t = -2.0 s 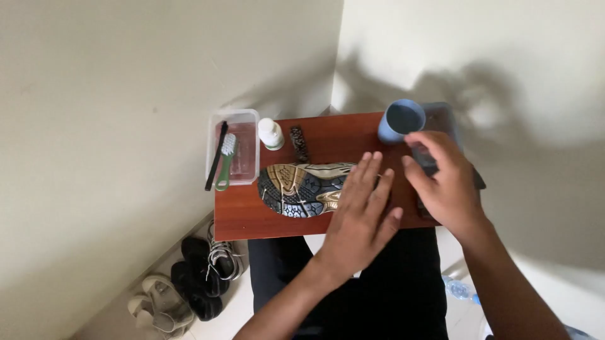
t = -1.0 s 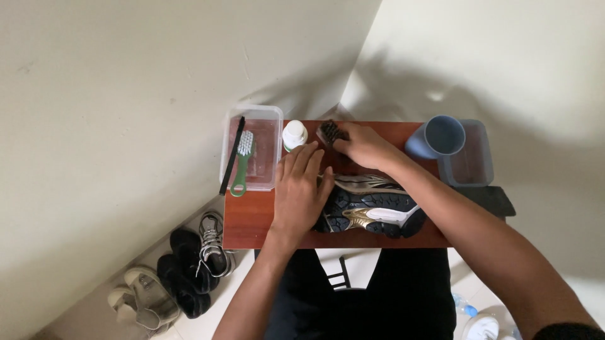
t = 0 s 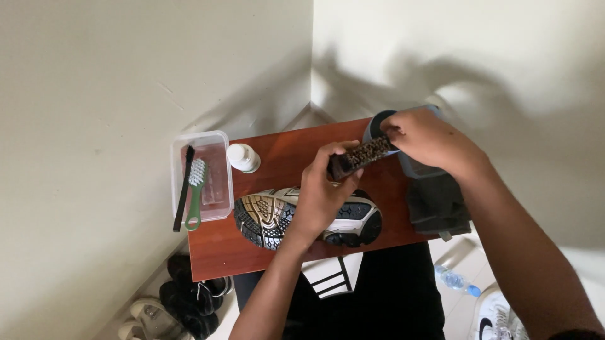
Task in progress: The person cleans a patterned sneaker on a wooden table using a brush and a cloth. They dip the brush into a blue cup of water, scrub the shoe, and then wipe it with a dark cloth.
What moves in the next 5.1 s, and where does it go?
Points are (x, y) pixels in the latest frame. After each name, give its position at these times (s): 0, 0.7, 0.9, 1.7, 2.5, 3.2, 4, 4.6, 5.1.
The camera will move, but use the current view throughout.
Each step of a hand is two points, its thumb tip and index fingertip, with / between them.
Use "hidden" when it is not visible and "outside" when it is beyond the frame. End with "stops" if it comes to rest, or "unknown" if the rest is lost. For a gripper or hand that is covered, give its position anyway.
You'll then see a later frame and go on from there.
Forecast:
dark-bristled wooden shoe brush: (363, 156) (362, 163) (376, 155) (439, 145) (425, 140) (423, 192) (334, 216) (347, 197) (344, 211)
patterned sneaker with black and gold sole: (308, 218) (308, 218) (308, 218) (308, 218) (310, 215) (309, 211) (314, 207) stops
left hand: (361, 173)/(348, 151) (372, 175)/(358, 160) (375, 173)/(358, 166) (440, 170)/(408, 161) (346, 223)/(332, 195) (325, 239)/(320, 188) (327, 233)/(318, 190) stops
right hand: (391, 134)/(394, 149) (381, 143)/(368, 153) (410, 121)/(399, 125) (429, 155)/(417, 131) (415, 145)/(428, 134) (430, 205)/(417, 182) (345, 213)/(328, 199) (375, 197)/(345, 182) (342, 226)/(333, 200)

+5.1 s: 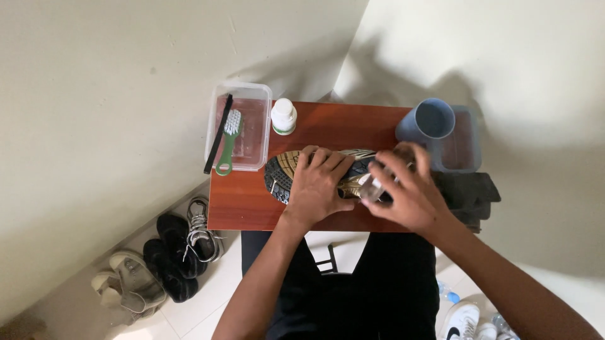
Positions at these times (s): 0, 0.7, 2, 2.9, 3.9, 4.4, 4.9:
dark-bristled wooden shoe brush: (388, 174) (382, 199) (363, 187) (394, 162) (392, 185) (389, 193) (398, 197)
patterned sneaker with black and gold sole: (336, 176) (339, 179) (319, 180) (322, 177) (331, 182) stops
left hand: (353, 202)/(351, 160) (357, 201)/(350, 159) (346, 195)/(319, 157) (348, 185)/(318, 156) (340, 209)/(342, 163) (345, 210)/(344, 164) (345, 213)/(342, 163)
right hand: (367, 197)/(368, 168) (375, 208)/(374, 184) (356, 196)/(350, 178) (363, 167)/(385, 158) (365, 202)/(370, 171) (359, 204)/(387, 185) (365, 204)/(391, 189)

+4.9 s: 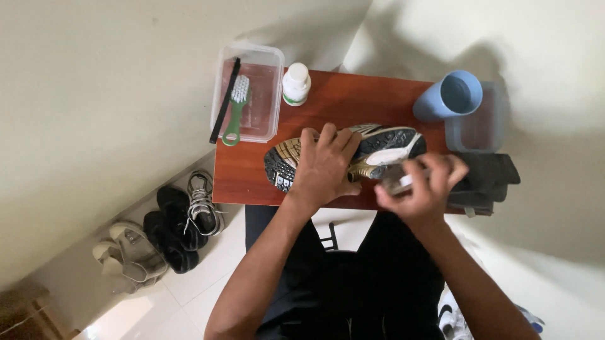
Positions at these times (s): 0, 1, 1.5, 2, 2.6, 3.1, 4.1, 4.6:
dark-bristled wooden shoe brush: (414, 178) (384, 186) (432, 167) (434, 167) (425, 162) (422, 172) (427, 179) (391, 182)
right hand: (379, 183)/(407, 169) (353, 189)/(374, 176) (396, 171)/(426, 153) (395, 170)/(429, 154) (389, 168)/(421, 153) (387, 173)/(421, 161) (387, 181)/(417, 173) (362, 189)/(388, 175)

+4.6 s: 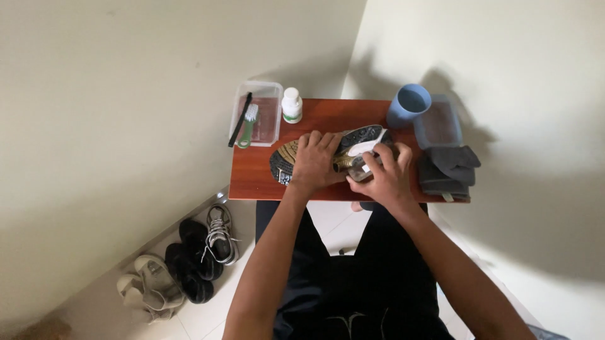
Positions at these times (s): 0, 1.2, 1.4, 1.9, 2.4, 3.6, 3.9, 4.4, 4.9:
dark-bristled wooden shoe brush: (371, 165) (394, 148) (376, 160) (374, 162) (380, 162) (389, 158) (368, 159) (395, 162) (398, 149)
right hand: (349, 175)/(366, 158) (368, 153)/(392, 140) (352, 169)/(372, 153) (350, 172)/(370, 156) (358, 166)/(379, 154) (361, 157)/(387, 148) (349, 165)/(365, 153) (366, 161)/(392, 154) (367, 148)/(394, 140)

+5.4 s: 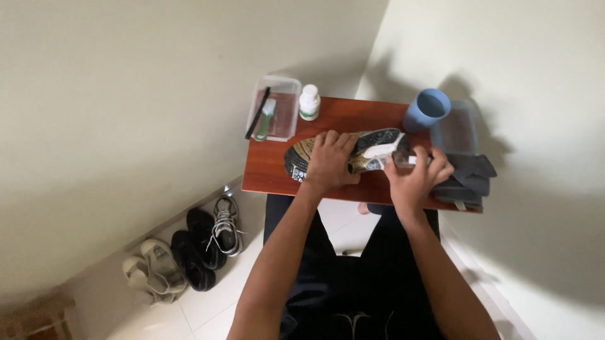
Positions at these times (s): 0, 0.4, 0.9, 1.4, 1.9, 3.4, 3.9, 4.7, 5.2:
dark-bristled wooden shoe brush: (417, 161) (386, 169) (380, 167) (378, 174) (385, 169) (400, 163) (388, 172) (382, 161) (389, 167)
right hand: (389, 156)/(415, 151) (359, 174)/(383, 160) (357, 171)/(376, 160) (355, 179)/(375, 168) (359, 174)/(382, 160) (375, 165)/(397, 155) (364, 174)/(385, 166) (361, 167)/(378, 154) (365, 169)/(386, 160)

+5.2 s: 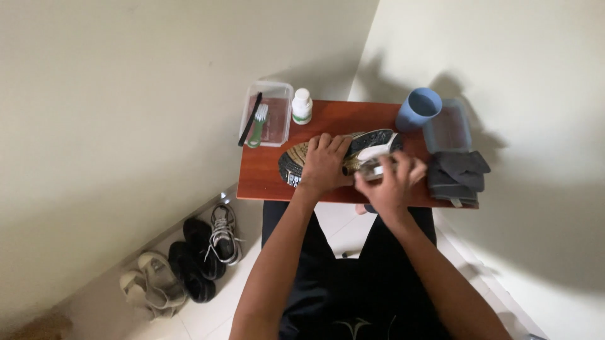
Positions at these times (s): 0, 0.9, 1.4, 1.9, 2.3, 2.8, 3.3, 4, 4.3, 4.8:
dark-bristled wooden shoe brush: (383, 168) (372, 173) (403, 163) (406, 154) (394, 165) (409, 161) (381, 169) (386, 156) (377, 171) (381, 148)
right hand: (359, 171)/(380, 161) (346, 178)/(368, 165) (375, 162)/(401, 155) (380, 153)/(404, 146) (373, 163)/(393, 156) (380, 158)/(406, 151) (376, 193)/(367, 170) (380, 182)/(372, 156) (375, 194)/(365, 174) (380, 173)/(368, 150)

